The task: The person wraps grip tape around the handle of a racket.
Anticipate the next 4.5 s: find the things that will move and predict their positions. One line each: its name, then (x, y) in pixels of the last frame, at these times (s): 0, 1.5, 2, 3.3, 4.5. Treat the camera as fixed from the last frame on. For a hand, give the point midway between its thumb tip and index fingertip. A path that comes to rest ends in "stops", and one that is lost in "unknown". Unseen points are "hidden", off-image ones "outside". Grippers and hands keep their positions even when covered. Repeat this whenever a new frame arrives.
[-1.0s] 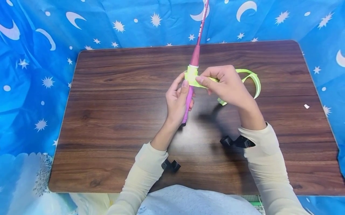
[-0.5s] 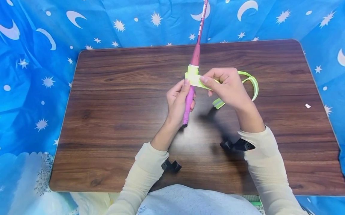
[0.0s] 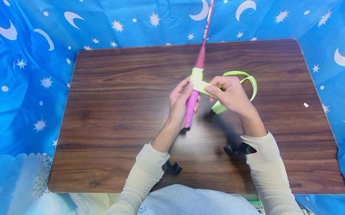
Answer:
pink badminton racket: (200, 63) (194, 64) (187, 60) (194, 63) (184, 57)
neon yellow grip tape: (213, 90) (206, 84) (205, 82) (205, 85) (202, 83)
left hand: (197, 81) (189, 84) (187, 82) (191, 85) (186, 82)
right hand: (209, 92) (193, 83) (198, 86) (193, 81) (198, 87)

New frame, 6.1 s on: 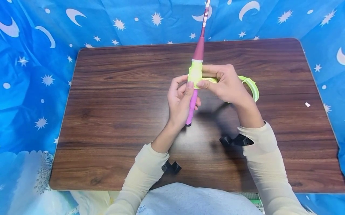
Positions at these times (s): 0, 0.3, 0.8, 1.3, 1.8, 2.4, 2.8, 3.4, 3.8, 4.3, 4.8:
pink badminton racket: (198, 56) (193, 53) (200, 57) (197, 56) (197, 52) (195, 52) (195, 51) (198, 52) (201, 52) (198, 49) (192, 47)
right hand: (197, 79) (201, 85) (203, 86) (195, 80) (195, 73) (201, 84) (206, 87) (197, 76) (197, 78) (197, 76) (203, 82)

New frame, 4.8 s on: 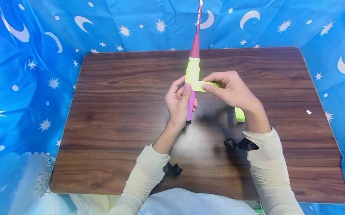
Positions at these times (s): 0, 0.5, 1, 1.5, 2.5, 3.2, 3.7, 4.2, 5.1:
pink badminton racket: (195, 53) (199, 54) (200, 57) (201, 52) (198, 52) (202, 55) (205, 52) (201, 52) (200, 52)
left hand: (192, 81) (195, 82) (197, 87) (195, 83) (195, 86) (199, 88) (197, 81) (195, 84) (195, 88)
right hand: (205, 87) (204, 88) (196, 83) (198, 78) (208, 89) (199, 83) (200, 77) (200, 84) (204, 89)

